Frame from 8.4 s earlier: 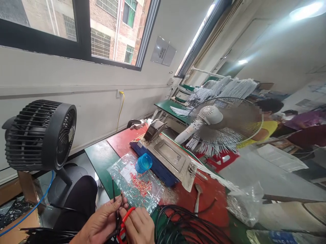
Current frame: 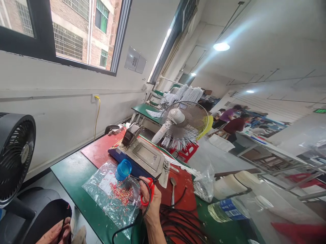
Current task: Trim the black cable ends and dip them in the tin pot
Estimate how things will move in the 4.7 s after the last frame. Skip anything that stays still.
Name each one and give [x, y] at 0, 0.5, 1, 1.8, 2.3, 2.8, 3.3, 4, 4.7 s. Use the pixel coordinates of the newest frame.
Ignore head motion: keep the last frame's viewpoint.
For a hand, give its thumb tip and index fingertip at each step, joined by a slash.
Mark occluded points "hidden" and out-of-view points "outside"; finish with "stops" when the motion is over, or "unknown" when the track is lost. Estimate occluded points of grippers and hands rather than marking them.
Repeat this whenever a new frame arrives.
red-handled scissors: [149, 190] [204, 222] [188, 233] [114, 238] [115, 240] [128, 220] [119, 227] [116, 229] [119, 226]
black cable: [137, 221] [168, 209] hidden hidden hidden hidden hidden hidden hidden
black cable: hidden [71, 229] outside outside outside outside outside stops
right hand: [140, 182]/[139, 179] [197, 214]/[197, 210] [167, 229]/[167, 218] [106, 238]/[108, 242] [107, 237]/outside [119, 211]/[114, 229] [111, 217]/[108, 237] [106, 219]/[106, 240] [111, 214]/[108, 238]

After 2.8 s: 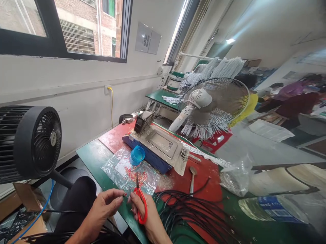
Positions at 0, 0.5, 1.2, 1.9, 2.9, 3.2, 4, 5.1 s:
red-handled scissors: [140, 199] [131, 203] [128, 205] [131, 203] [130, 206] stops
left hand: [124, 196]/[126, 198] [121, 197]/[123, 204] [119, 195]/[122, 204] [119, 196]/[120, 209] [118, 195]/[122, 201] [119, 195]/[121, 204] [120, 197]/[119, 210] [118, 197]/[120, 207]
right hand: [131, 191]/[128, 204] [122, 194]/[122, 209] [119, 195]/[120, 212] [123, 192]/[121, 210] [120, 197]/[119, 209] [122, 197]/[119, 209] [123, 195]/[123, 217] [123, 197]/[121, 215]

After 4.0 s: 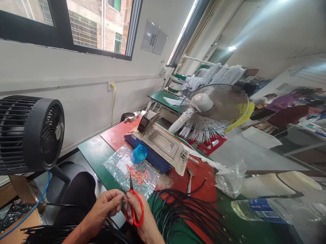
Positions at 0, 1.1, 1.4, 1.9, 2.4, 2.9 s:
red-handled scissors: [134, 201] [134, 202] [133, 203] [117, 213] [161, 162] [153, 155]
black cable: [110, 217] [109, 216] [110, 217] [114, 208] [154, 188] [148, 182]
left hand: [124, 194]/[123, 206] [123, 193]/[123, 203] [123, 195]/[122, 207] [118, 184]/[120, 186] [102, 183]/[103, 182] [88, 184]/[90, 179]
right hand: [127, 192]/[126, 213] [127, 194]/[125, 211] [126, 193]/[123, 210] [119, 211]/[111, 201] [152, 157]/[151, 156] [147, 150]/[147, 154]

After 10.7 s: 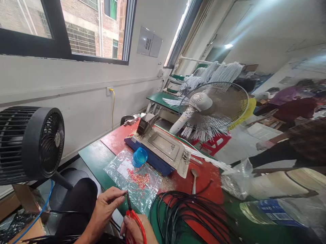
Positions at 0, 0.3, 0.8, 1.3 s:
red-handled scissors: hidden [133, 218] [140, 219] [131, 221]
left hand: [125, 197]/[127, 194] [125, 198]/[127, 195] [127, 200]/[129, 198] [131, 203]/[129, 206]

